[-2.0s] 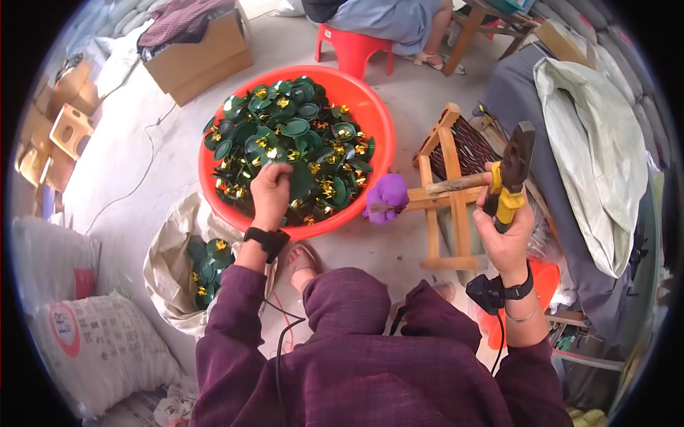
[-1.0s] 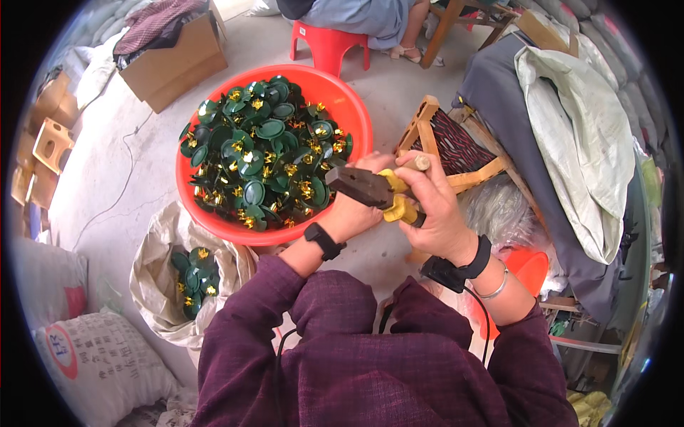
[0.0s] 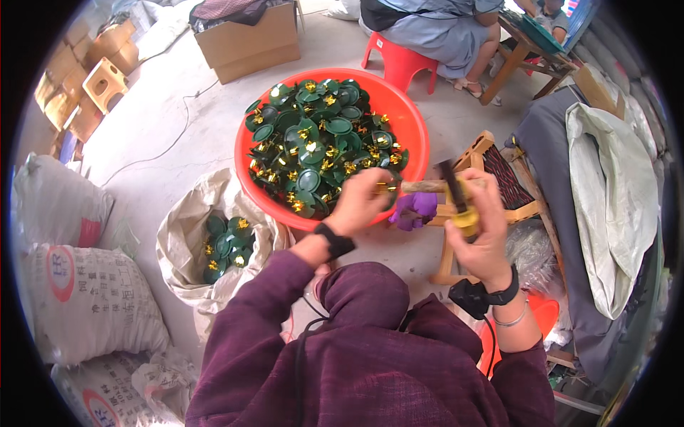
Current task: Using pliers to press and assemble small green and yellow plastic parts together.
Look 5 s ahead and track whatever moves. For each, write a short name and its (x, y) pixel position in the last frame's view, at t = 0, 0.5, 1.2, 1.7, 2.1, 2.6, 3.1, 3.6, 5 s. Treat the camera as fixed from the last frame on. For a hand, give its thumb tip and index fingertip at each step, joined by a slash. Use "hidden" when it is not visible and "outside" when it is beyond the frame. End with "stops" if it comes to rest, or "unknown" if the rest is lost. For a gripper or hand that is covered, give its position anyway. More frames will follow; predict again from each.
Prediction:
yellow-handled pliers: (460, 206) (508, 201) (506, 193) (448, 195) (604, 161) (560, 199) (450, 188) (517, 210) (445, 194)
short wooden stick: (430, 186) (461, 198) (469, 187) (475, 185) (451, 183) (455, 185) (443, 186) (480, 204) (474, 180)
green and gold plastic part: hidden (306, 199) (429, 201) (433, 205) (436, 209) (439, 210) (432, 199) hidden hidden
left hand: (389, 193)/(389, 180) (305, 211)/(298, 196) (428, 201)/(433, 193) (434, 204)/(441, 186) (446, 201)/(443, 191) (449, 202)/(445, 193) (429, 202)/(433, 190) (302, 206)/(308, 185) (444, 208)/(448, 194)
right hand: (453, 226)/(454, 184) (483, 229)/(491, 193) (489, 222)/(502, 181) (463, 222)/(463, 181) (569, 188)/(588, 144) (550, 205)/(568, 175) (451, 214)/(449, 178) (495, 235)/(504, 202) (458, 214)/(458, 182)

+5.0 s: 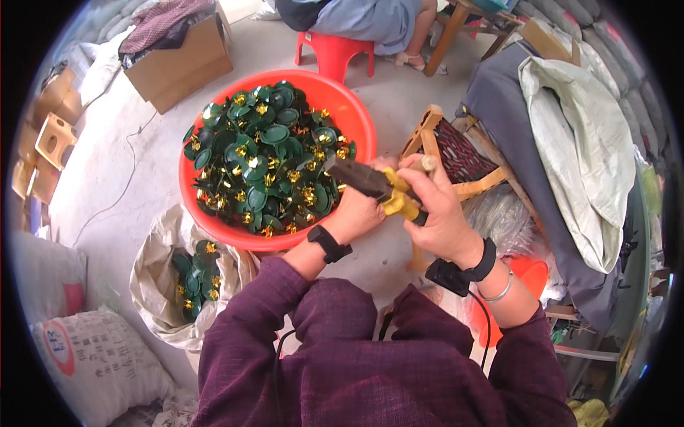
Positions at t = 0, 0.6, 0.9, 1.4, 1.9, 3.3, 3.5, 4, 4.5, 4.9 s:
yellow-handled pliers: (388, 192) (426, 204) (406, 178) (473, 173) (491, 176) (449, 181) (479, 179) (379, 190) (395, 234) (371, 241)
short wooden stick: (421, 167) (402, 166) (400, 181) (425, 184) (441, 181) (391, 175) (402, 157) (392, 200) (375, 263) (350, 274)
green and gold plastic part: hidden (384, 209) (391, 193) hidden hidden hidden hidden hidden hidden hidden
green and gold plastic part: hidden hidden hidden hidden (262, 199) (387, 204) (389, 194) hidden hidden hidden
left hand: (396, 201)/(397, 185) (387, 187)/(391, 178) (392, 200)/(392, 186) (233, 247)/(227, 231) (257, 196)/(259, 191) (391, 190)/(391, 184) (391, 182)/(387, 175) (374, 190)/(383, 179) (260, 180)/(263, 175) (195, 254)/(190, 244)
right hand: (408, 210)/(399, 177) (460, 216)/(448, 183) (415, 215)/(405, 171) (450, 211)/(452, 174) (466, 208)/(477, 163) (478, 201)/(487, 165) (465, 209)/(470, 165) (386, 213)/(390, 176) (373, 279)/(381, 249) (356, 281)/(365, 252)

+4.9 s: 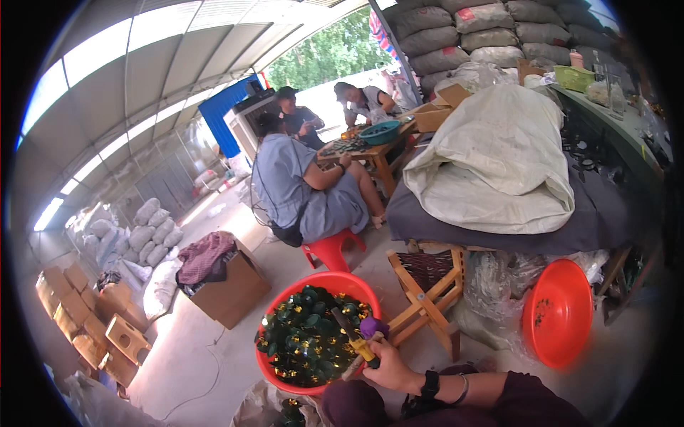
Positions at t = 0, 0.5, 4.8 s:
yellow-handled pliers: (358, 342) (369, 331) (401, 322)
short wooden stick: (355, 363) (364, 356) (380, 348)
right hand: (361, 367)/(358, 349) (372, 357)/(370, 339) (395, 352)/(390, 333)

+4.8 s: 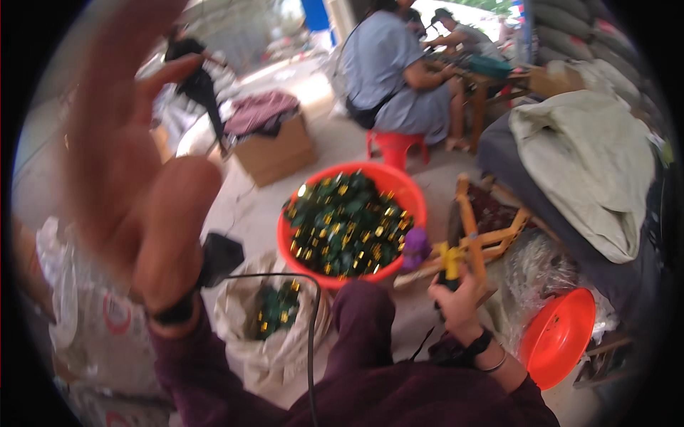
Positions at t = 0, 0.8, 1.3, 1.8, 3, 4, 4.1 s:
yellow-handled pliers: (451, 256) (425, 252) (418, 252) (432, 243) (447, 203) (440, 213) (445, 223)
short wooden stick: (417, 274) (395, 278) (388, 277) (396, 270) (419, 214) (424, 234) (426, 235)
green and gold plastic part: hidden hidden hidden hidden (412, 243) (425, 249) (424, 252)
right hand: (430, 285)/(435, 263) (410, 285)/(412, 263) (405, 282)/(407, 260) (414, 278)/(417, 254) (438, 227)/(434, 203) (469, 219)/(465, 187) (461, 236)/(456, 205)

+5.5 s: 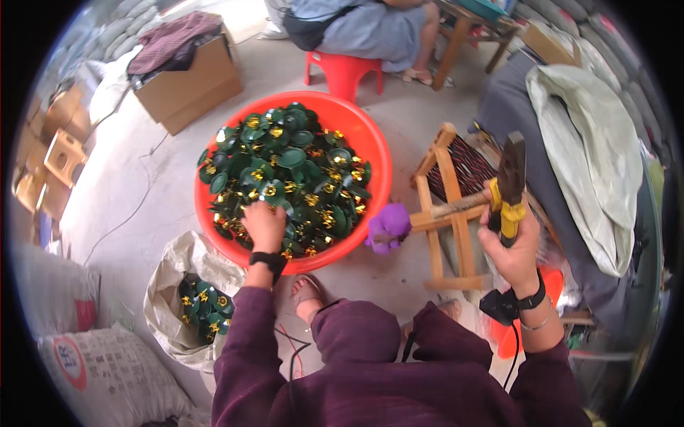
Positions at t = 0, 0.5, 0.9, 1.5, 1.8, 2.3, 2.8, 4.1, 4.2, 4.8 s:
yellow-handled pliers: (509, 194) (448, 213) (405, 224) (469, 219) (372, 227) (458, 239) (436, 251) (466, 205) (439, 207) (498, 189)
short wooden stick: (461, 204) (442, 200) (435, 194) (413, 189) (420, 204) (440, 247) (421, 254) (456, 198) (448, 200) (413, 197)
green and gold plastic part: (271, 194) (399, 219) (402, 221) (407, 224) hidden hidden hidden hidden hidden hidden
green and gold plastic part: hidden hidden hidden hidden hidden hidden hidden (393, 213) (393, 218) (407, 230)
left hand: (280, 208)/(270, 206) (401, 225)/(397, 210) (413, 227)/(412, 208) (411, 215)/(409, 202) (386, 221)/(391, 203) (192, 266)/(187, 271) (303, 246)/(288, 224) (385, 204)/(382, 204) (386, 208)/(384, 206) (415, 217)/(413, 213)
right hand: (484, 229)/(489, 195) (448, 235)/(448, 194) (427, 239)/(418, 204) (471, 249)/(483, 207) (395, 252)/(390, 211) (443, 266)/(464, 229) (426, 273)/(439, 237) (458, 229)/(470, 191) (442, 229)/(449, 192) (501, 219)/(500, 173)

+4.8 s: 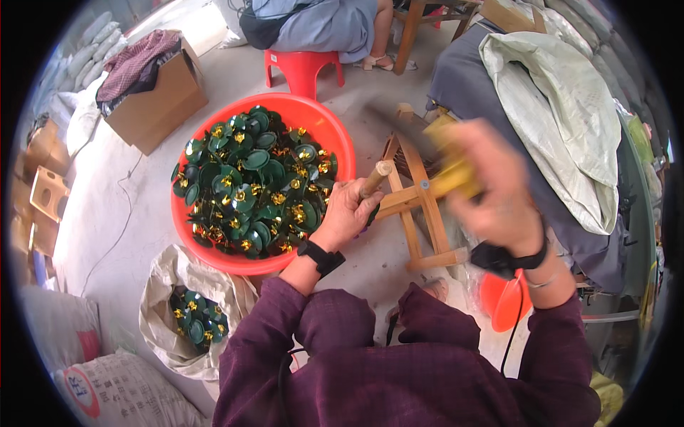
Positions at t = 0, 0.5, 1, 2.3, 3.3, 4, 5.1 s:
yellow-handled pliers: (444, 155) (406, 208) (466, 166) (384, 188) (390, 213) (428, 167) (390, 187)
short wooden stick: (374, 179) (371, 189) (407, 186) (386, 184) (389, 181) (384, 190) (397, 171)
green and gold plastic part: hidden hidden hidden hidden hidden (253, 241) (370, 204)
left hand: (378, 198)/(376, 195) (383, 202)/(380, 189) (224, 271)/(216, 261) (355, 235)/(369, 211) (371, 207)/(377, 190) (249, 247)/(247, 238) (371, 211)/(368, 198)
right hand: (454, 186)/(440, 138) (422, 217)/(407, 181) (449, 206)/(445, 170) (405, 211)/(391, 173) (411, 219)/(393, 188) (416, 203)/(413, 166) (403, 206)/(392, 168)

